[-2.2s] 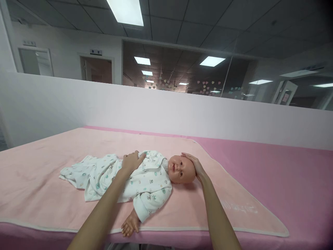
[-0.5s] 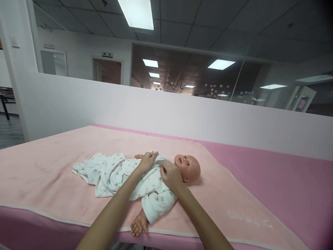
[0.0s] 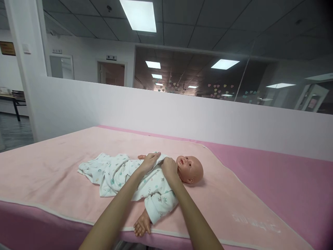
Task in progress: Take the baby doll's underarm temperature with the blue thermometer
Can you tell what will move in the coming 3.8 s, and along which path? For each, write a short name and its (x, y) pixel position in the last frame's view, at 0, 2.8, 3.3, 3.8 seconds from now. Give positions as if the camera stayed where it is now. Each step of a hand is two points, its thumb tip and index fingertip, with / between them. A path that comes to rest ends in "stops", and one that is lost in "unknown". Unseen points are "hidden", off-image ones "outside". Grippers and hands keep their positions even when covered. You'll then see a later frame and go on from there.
glass thermometer with blue end: hidden (160, 157) (160, 156) (195, 187)
left hand: (162, 153)/(159, 162) (152, 150)/(151, 152) (153, 149)/(152, 154) (160, 151)/(160, 154)

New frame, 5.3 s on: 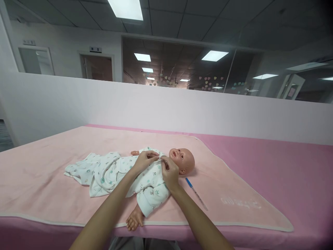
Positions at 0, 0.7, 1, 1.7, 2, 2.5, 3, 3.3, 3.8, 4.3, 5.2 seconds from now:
left hand: (159, 157)/(160, 155) (162, 162)/(165, 157) (159, 159)/(163, 157) (158, 158)/(162, 158) (158, 158)/(162, 159) (159, 160)/(162, 162) (160, 161)/(161, 157) (160, 162)/(162, 154) (161, 162)/(161, 153) (146, 158)/(146, 163) (148, 164)/(150, 162)
right hand: (164, 161)/(160, 158) (164, 159)/(161, 158) (163, 160)/(160, 159) (165, 161)/(161, 161) (165, 162)/(161, 163) (166, 162)/(164, 166) (165, 161)/(161, 161) (165, 161)/(161, 161) (165, 162)/(161, 163) (152, 163)/(148, 164) (153, 162)/(151, 163)

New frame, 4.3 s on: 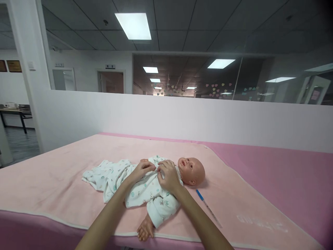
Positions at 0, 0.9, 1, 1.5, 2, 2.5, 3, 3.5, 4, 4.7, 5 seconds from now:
left hand: (155, 168)/(155, 172) (156, 174)/(159, 171) stops

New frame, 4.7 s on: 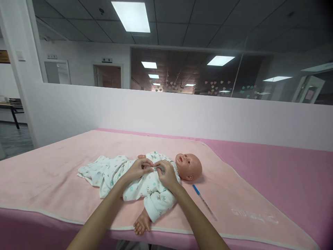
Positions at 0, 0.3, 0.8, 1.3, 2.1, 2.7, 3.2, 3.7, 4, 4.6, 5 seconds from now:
left hand: (155, 170)/(155, 168) (154, 169)/(155, 167) (152, 170)/(155, 166) (154, 167)/(155, 160) (153, 168)/(154, 161) (149, 163)/(151, 162) (145, 175)/(145, 175) (144, 178)/(147, 175) (143, 176)/(142, 176) (142, 175)/(144, 174) (142, 172)/(145, 171)
right hand: (160, 169)/(154, 168) (160, 169)/(155, 169) (157, 170)/(154, 171) (155, 170)/(155, 171) (155, 170)/(157, 170) (151, 170)/(149, 170) (148, 173)/(146, 171) (147, 173)/(146, 174) (148, 174)/(146, 174) (149, 171)/(147, 173) (150, 171)/(147, 172)

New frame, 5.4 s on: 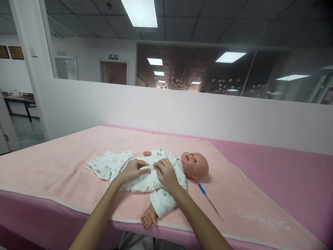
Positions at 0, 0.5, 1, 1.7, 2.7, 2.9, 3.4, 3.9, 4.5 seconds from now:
left hand: (151, 169)/(153, 169) (149, 168)/(152, 168) (151, 168)/(149, 171) (150, 171)/(149, 170) (148, 172)/(152, 170) (148, 172)/(152, 170) (148, 169)/(153, 169) (148, 168)/(154, 162) (148, 168)/(151, 169)
right hand: (157, 166)/(153, 167) (159, 167)/(152, 166) (156, 169)/(151, 167) (151, 171)/(150, 171) (152, 169)/(151, 170) (152, 170)/(151, 170) (153, 170)/(152, 170) (153, 169)/(150, 170) (155, 168)/(154, 168)

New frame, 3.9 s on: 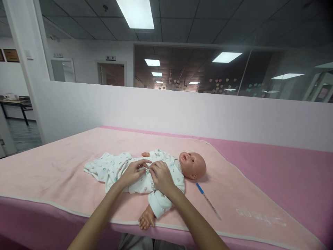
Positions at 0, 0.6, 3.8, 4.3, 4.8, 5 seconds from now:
glass thermometer with blue end: (208, 201) (208, 201) (208, 196) (209, 200) (191, 196) (193, 178)
left hand: (145, 169)/(152, 162) (146, 169)/(149, 170) unknown
right hand: (151, 170)/(148, 171) (153, 168)/(152, 169) (201, 201)/(202, 195) (210, 202)/(202, 197) (182, 197)/(181, 187) (192, 177)/(188, 168)

